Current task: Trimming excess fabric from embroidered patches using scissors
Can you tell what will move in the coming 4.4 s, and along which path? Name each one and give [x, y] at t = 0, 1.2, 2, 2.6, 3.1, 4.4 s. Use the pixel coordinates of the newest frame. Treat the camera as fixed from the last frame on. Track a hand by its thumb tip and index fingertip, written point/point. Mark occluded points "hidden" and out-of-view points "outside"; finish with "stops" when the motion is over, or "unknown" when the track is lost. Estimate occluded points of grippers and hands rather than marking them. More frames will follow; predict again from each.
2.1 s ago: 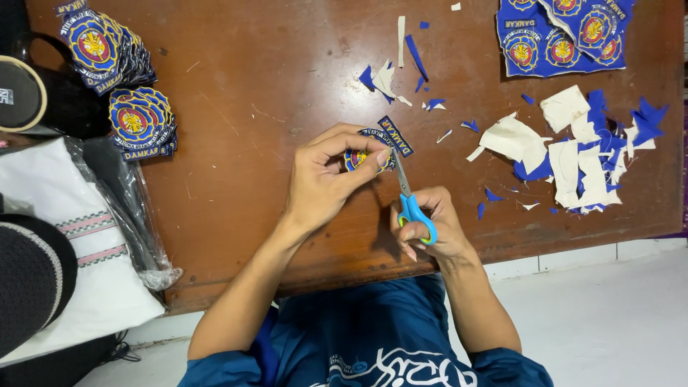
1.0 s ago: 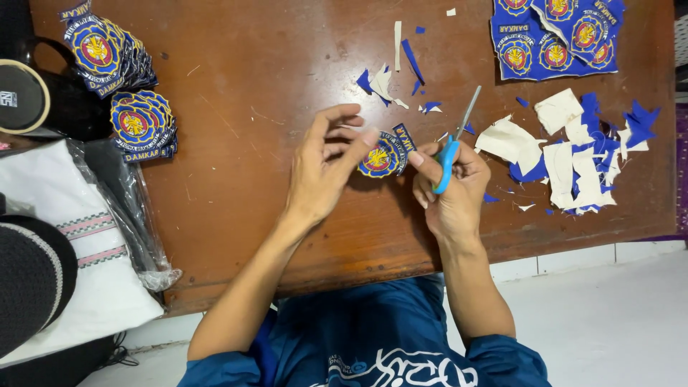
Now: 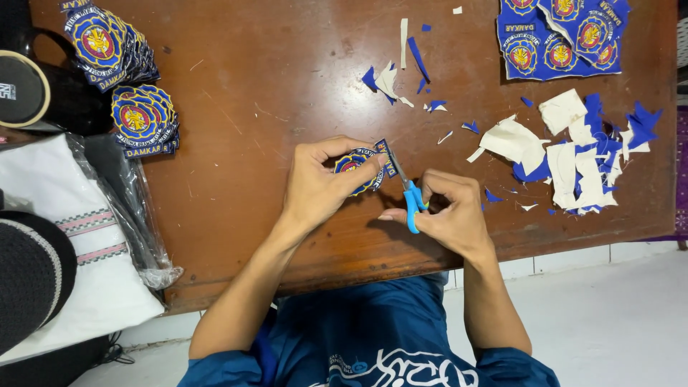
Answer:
blue-handled scissors: [410, 190] [435, 175] [442, 148] [443, 146] [437, 152] [446, 149]
embroidered DAMKAR patch: [363, 168] [364, 166] [370, 168] [387, 157] [397, 140] [384, 188]
left hand: [386, 167]/[380, 154] [385, 161]/[381, 148] [394, 177]/[389, 142] [395, 158]/[395, 146] [400, 164]/[397, 151] [392, 170]/[389, 162]
right hand: [383, 213]/[427, 210] [398, 188]/[430, 199] [393, 161]/[423, 177] [400, 157]/[431, 177] [400, 157]/[429, 180] [398, 163]/[426, 172]

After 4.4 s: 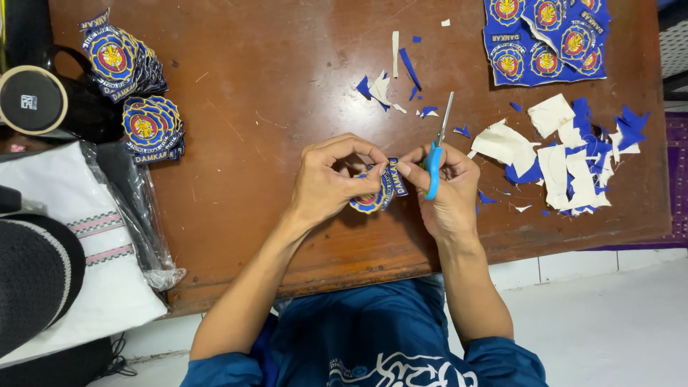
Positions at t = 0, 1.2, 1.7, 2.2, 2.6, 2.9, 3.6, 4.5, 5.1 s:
blue-handled scissors: [436, 148] [408, 203] [409, 205] [438, 158] [448, 151] [433, 156] [427, 159] [423, 164] [422, 167]
embroidered DAMKAR patch: [378, 187] [371, 181] [371, 180] [381, 183] [394, 168] [397, 173] [398, 163] stops
left hand: [385, 170]/[382, 162] [386, 162]/[379, 161] [384, 163]/[377, 159] [393, 168]/[387, 159] [361, 147]/[360, 120] [394, 167]/[399, 150] [398, 167]/[394, 158] [395, 166]/[390, 152] [393, 165]/[391, 161]
right hand: [391, 163]/[418, 172] [414, 221]/[411, 247] [406, 228]/[411, 245] [398, 165]/[419, 184] [405, 159]/[432, 187] [396, 167]/[423, 188] [396, 168]/[420, 191] stops

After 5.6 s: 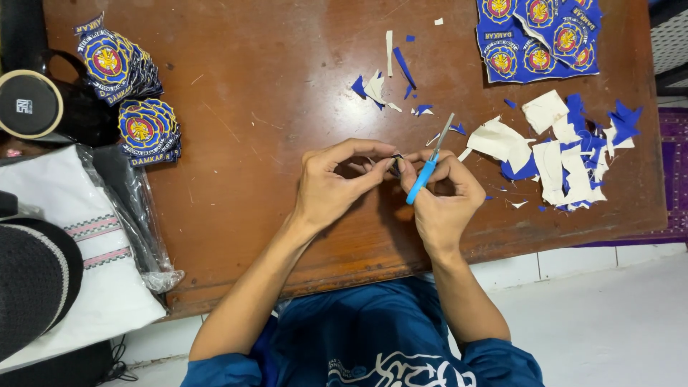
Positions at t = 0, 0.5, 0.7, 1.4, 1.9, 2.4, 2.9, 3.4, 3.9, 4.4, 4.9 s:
blue-handled scissors: [432, 160] [422, 167] [417, 170] [429, 164] [426, 165] [424, 166] [441, 167] [405, 202] [411, 201] [422, 201] [454, 145]
left hand: [391, 164]/[393, 148] [390, 162]/[389, 150] [388, 162]/[389, 154] [386, 161]/[384, 156] [393, 165]/[393, 155] [388, 166]/[385, 161] [386, 163]/[381, 149] [387, 167]/[382, 152] [388, 171]/[384, 155] [384, 169]/[380, 154] [373, 150]/[374, 146]
right hand: [399, 159]/[418, 186] [395, 163]/[416, 190] [396, 165]/[414, 194] [398, 157]/[416, 187] [395, 159]/[412, 186] [394, 162]/[412, 190] [402, 171]/[425, 195] [389, 233]/[403, 235] [397, 232]/[413, 232] [408, 237]/[423, 234] [415, 157]/[446, 178]

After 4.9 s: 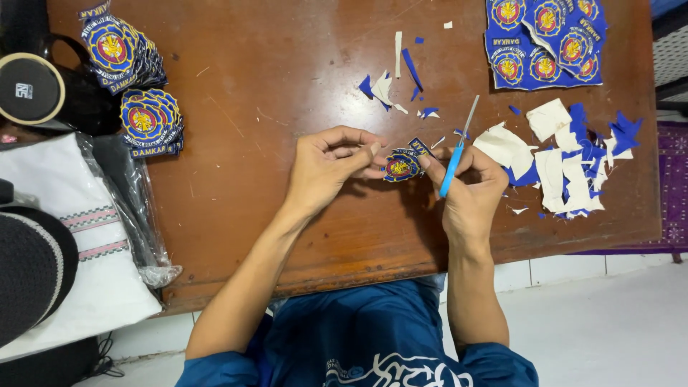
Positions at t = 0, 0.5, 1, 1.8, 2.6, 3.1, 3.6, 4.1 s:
blue-handled scissors: [459, 148] [445, 155] [443, 159] [449, 158] [432, 168] [417, 203] stops
embroidered DAMKAR patch: [405, 162] [398, 163] [392, 168] [394, 172] [383, 173] [377, 180] stops
left hand: [379, 151]/[380, 146] [396, 159]/[395, 143] [370, 139]/[372, 135] [397, 163]/[395, 146] [390, 159]/[387, 146] [389, 167]/[388, 157] [385, 169]/[385, 161] [383, 174]/[382, 169]
right hand: [419, 159]/[449, 181] [399, 164]/[428, 188] [401, 168]/[429, 193] [405, 162]/[430, 190] [391, 182]/[415, 200] [401, 236]/[429, 235] [398, 231]/[425, 233] [407, 227]/[426, 236]

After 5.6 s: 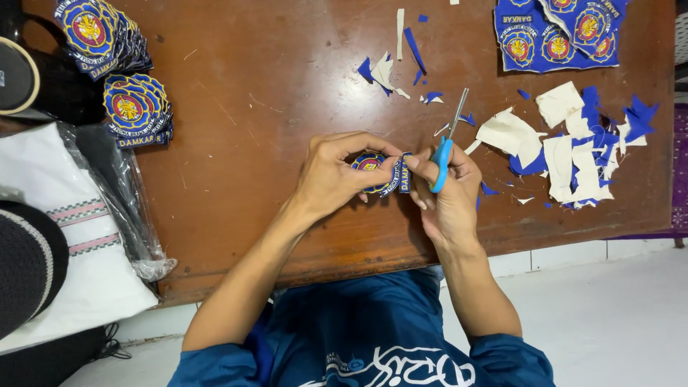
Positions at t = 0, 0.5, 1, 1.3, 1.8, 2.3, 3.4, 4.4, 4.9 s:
blue-handled scissors: [446, 143] [447, 145] [448, 146] [448, 151] [444, 151] [411, 196] [431, 179] [449, 143] [414, 186]
embroidered DAMKAR patch: [380, 174] [379, 172] [378, 172] [378, 174] [373, 166] [371, 167] [370, 164] [385, 152] [374, 162]
left hand: [396, 170]/[398, 155] [397, 162]/[394, 148] [393, 157]/[391, 142] [396, 162]/[394, 147] [394, 162]/[386, 147] [390, 154]/[385, 148] [390, 150]/[385, 146] [397, 153]/[392, 127] [387, 152]/[383, 148]
right hand: [407, 158]/[422, 167] [404, 158]/[415, 159] [406, 158]/[415, 157] [405, 159]/[417, 163] [403, 160]/[412, 163] [398, 226]/[410, 235] [403, 198]/[421, 210] [409, 158]/[421, 165] [390, 216]/[403, 204]

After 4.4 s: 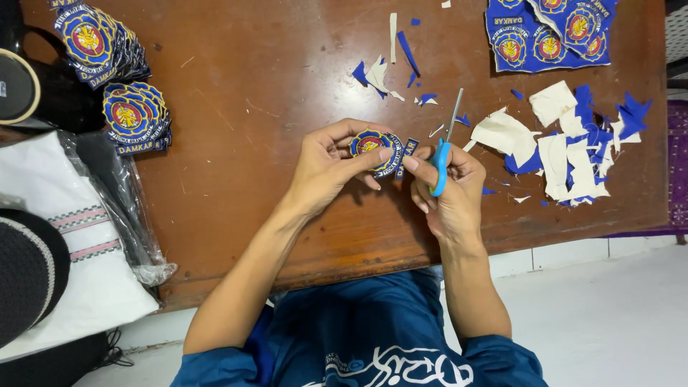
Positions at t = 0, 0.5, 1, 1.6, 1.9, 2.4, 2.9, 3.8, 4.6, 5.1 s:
blue-handled scissors: [445, 144] [411, 187] [404, 197] [440, 171] [435, 157] [427, 143] [425, 139] [438, 129] [430, 138] [419, 145]
embroidered DAMKAR patch: [382, 154] [371, 164] [369, 170] [369, 168] [375, 168] [386, 170] [385, 171] [387, 155] [378, 139] [374, 143]
left hand: [393, 154]/[388, 128] [384, 154]/[380, 149] [386, 158]/[379, 156] [384, 159]/[379, 153] [393, 160]/[391, 153] [381, 155]/[385, 150] [357, 128]/[361, 143] [382, 159]/[377, 132] [392, 149]/[390, 140] [384, 142]/[383, 142]
right hand: [406, 160]/[418, 165] [388, 217]/[401, 205] [385, 228]/[404, 218] [403, 190]/[419, 188] [393, 167]/[417, 177] [395, 156]/[424, 169] [396, 155]/[423, 165] [401, 142]/[430, 158] [389, 149]/[419, 164] [387, 151]/[413, 167]

